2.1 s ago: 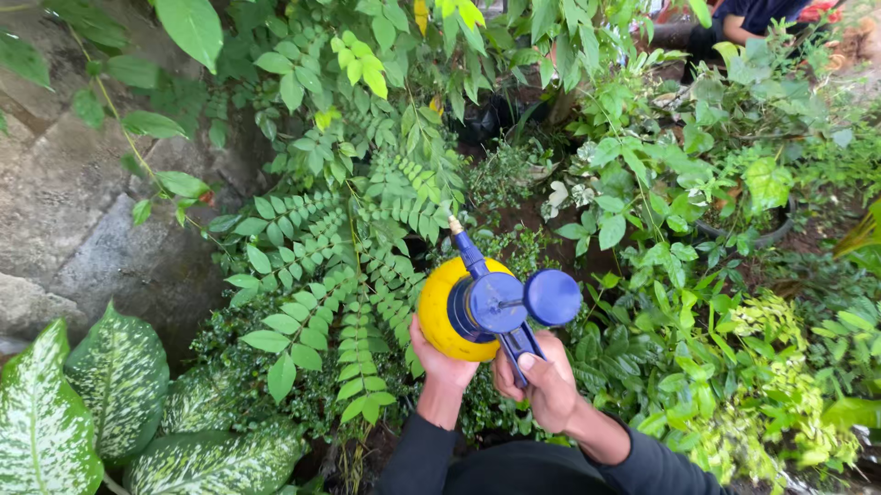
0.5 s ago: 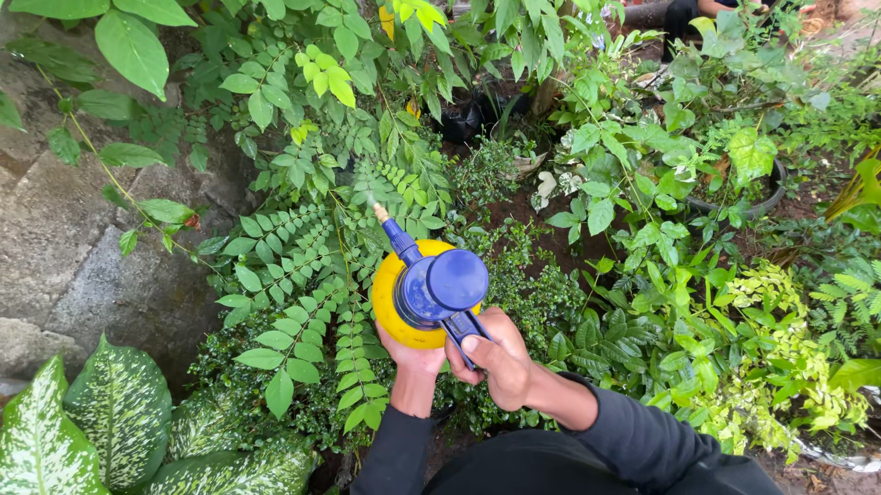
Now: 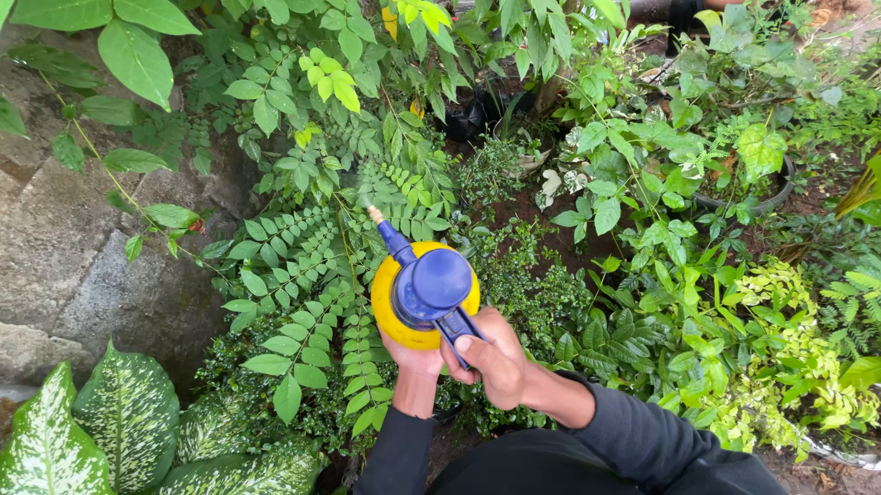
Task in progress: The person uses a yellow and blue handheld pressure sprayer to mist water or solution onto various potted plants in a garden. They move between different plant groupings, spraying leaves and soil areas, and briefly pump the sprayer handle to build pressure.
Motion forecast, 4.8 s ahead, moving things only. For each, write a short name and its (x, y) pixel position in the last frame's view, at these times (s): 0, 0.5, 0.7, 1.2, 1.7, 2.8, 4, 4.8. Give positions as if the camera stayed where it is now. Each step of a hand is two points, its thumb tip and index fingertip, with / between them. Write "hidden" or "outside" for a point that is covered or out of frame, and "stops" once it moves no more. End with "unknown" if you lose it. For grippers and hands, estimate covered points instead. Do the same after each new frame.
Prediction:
yellow and blue pressure sprayer: (424, 294) (418, 318) (424, 321) (442, 306) (433, 309) (442, 304) (440, 290) (421, 289)
left hand: (381, 300)/(406, 274) (383, 330)/(405, 305) unknown
right hand: (465, 342)/(469, 373) (440, 356)/(444, 385) (448, 380)/(448, 406) (458, 379)/(456, 399) (457, 372)/(456, 396) (472, 347)/(467, 377) (485, 342)/(471, 365) (484, 381)/(466, 394)

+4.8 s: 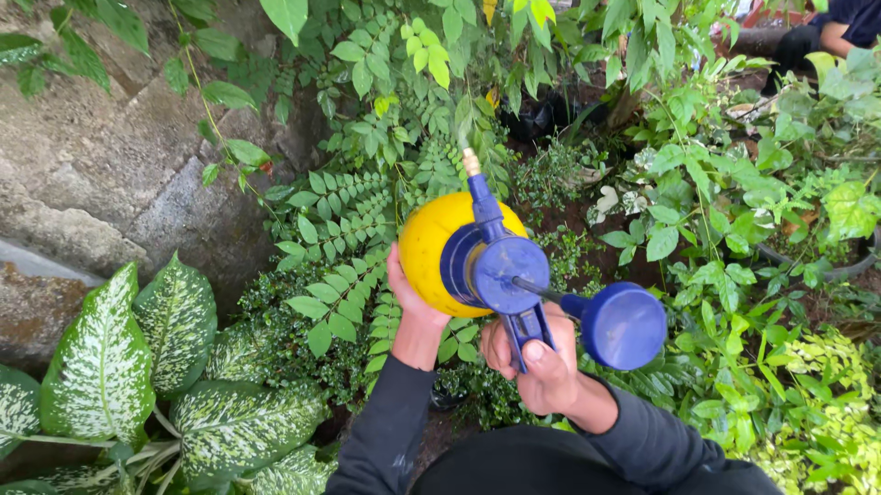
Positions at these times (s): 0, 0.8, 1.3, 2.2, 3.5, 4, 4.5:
yellow and blue pressure sprayer: (478, 263) (452, 269) (454, 269) (482, 298) (515, 350) (513, 351) (513, 341)
left hand: (394, 244)/(437, 219) (386, 260)/(431, 232) (389, 261)/(429, 234) (433, 287)/(469, 269) (475, 361)/(502, 341) (471, 364)/(501, 344) (471, 350)/(499, 332)
right hand: (535, 348)/(509, 363) (513, 358)/(488, 364) (512, 354)/(490, 372) (523, 364)/(503, 384) (538, 378)/(526, 408) (539, 377)/(528, 405) (538, 370)/(527, 397)

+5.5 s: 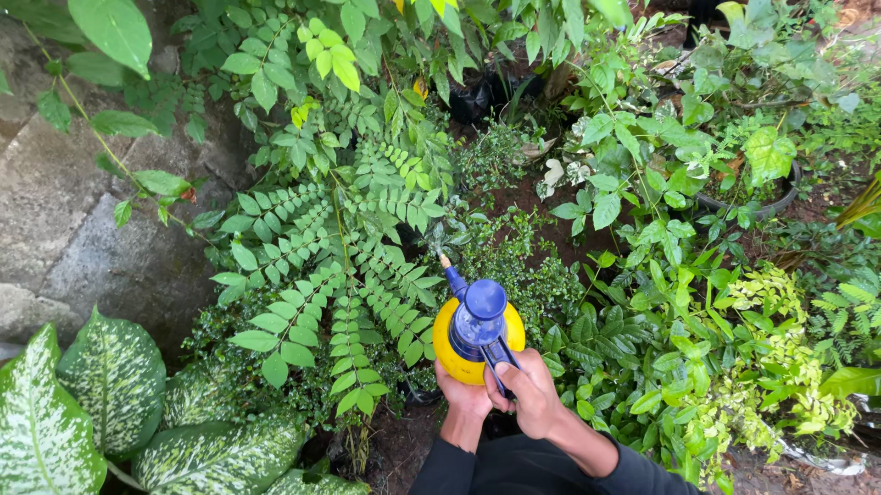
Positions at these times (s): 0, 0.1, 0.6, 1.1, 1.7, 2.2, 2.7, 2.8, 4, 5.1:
yellow and blue pressure sprayer: (478, 333) (479, 333) (474, 335) (471, 332) (472, 334) (475, 336) (496, 341) (505, 345) (538, 375) (610, 358)
left hand: (440, 351)/(465, 325) (440, 349)/(466, 324) (438, 348)/(462, 322) (435, 342)/(458, 316) (436, 345)/(462, 321) (439, 352)/(462, 325) (456, 356)/(485, 333) (464, 364)/(497, 342) (497, 386)/(533, 374) (543, 351)/(591, 358)
right hand: (503, 365)/(498, 394) (504, 365)/(497, 392) (499, 369)/(494, 396) (498, 370)/(493, 396) (498, 370)/(494, 400) (498, 370)/(495, 397) (518, 368)/(511, 398) (527, 371)/(519, 401) (559, 393)/(547, 416) (634, 393)/(605, 400)

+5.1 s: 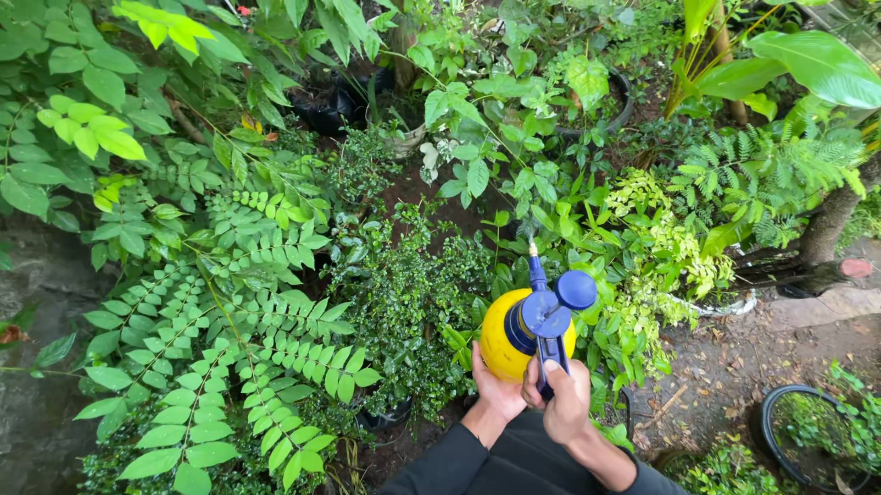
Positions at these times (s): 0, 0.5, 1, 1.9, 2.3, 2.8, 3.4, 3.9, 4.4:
yellow and blue pressure sprayer: (530, 330) (523, 324) (529, 307) (553, 322) (558, 324) (549, 325) (555, 343) (569, 352) (570, 351)
left hand: (475, 344)/(519, 331) (471, 334)/(507, 318) (477, 321)/(517, 303) (495, 332)/(515, 333) (482, 329)/(517, 325) (495, 346)/(546, 332) (507, 358)/(564, 353) (518, 375)/(575, 372) (521, 372)/(576, 368)
right hand: (553, 363)/(533, 379) (546, 363)/(529, 383) (554, 341)/(535, 360) (596, 348)/(574, 364) (601, 355)/(577, 369) (595, 352)/(572, 368) (596, 352)/(575, 369) (608, 351)/(588, 369) (607, 356)/(586, 375)

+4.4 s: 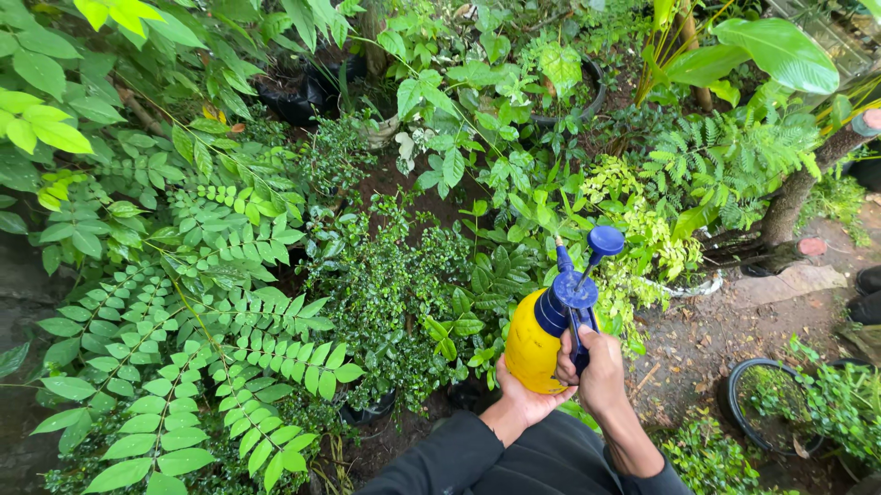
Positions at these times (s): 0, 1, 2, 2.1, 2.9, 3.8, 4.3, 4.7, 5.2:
yellow and blue pressure sprayer: (551, 330) (487, 318) (426, 363) (421, 368) (396, 418) outside outside outside outside
left hand: (504, 356)/(557, 347) (449, 346)/(480, 318) (403, 390)/(419, 354) (401, 395)/(415, 360) (388, 441)/(390, 403) outside outside outside outside
right hand: (586, 329)/(567, 349) (522, 342)/(511, 366) (461, 389)/(466, 413) (456, 394)/(463, 418) (427, 448)/(448, 466) outside outside outside outside

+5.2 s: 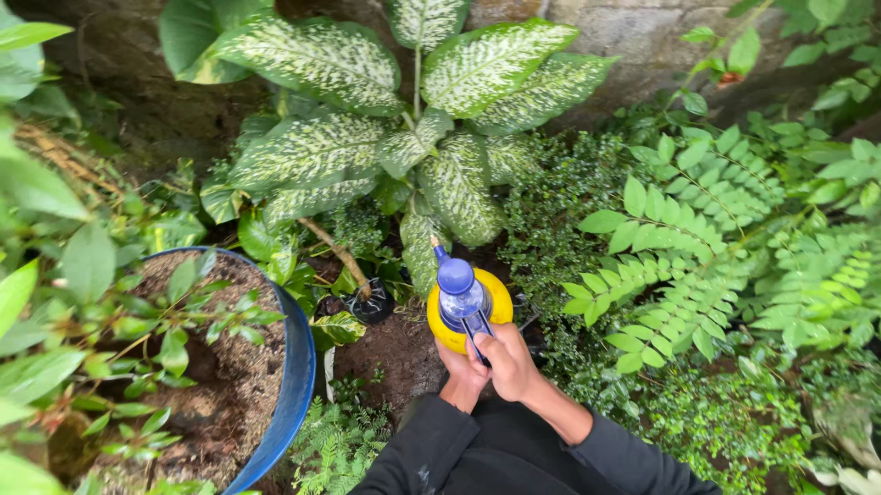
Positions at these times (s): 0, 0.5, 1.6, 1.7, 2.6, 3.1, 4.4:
yellow and blue pressure sprayer: (468, 307) (425, 323) (444, 316) (445, 316) (400, 305) (391, 280) (401, 305)
left hand: (438, 317)/(460, 297) (403, 341)/(418, 316) (408, 342)/(441, 315) (409, 342)/(445, 316) (370, 340)/(403, 306) (364, 330)/(397, 292) (363, 330)/(388, 295)
right hand: (481, 336)/(476, 362) (439, 354)/(444, 379) (466, 341)/(458, 362) (467, 339)/(459, 360) (422, 309)/(420, 333) (413, 268)/(410, 294) (432, 338)/(432, 360)

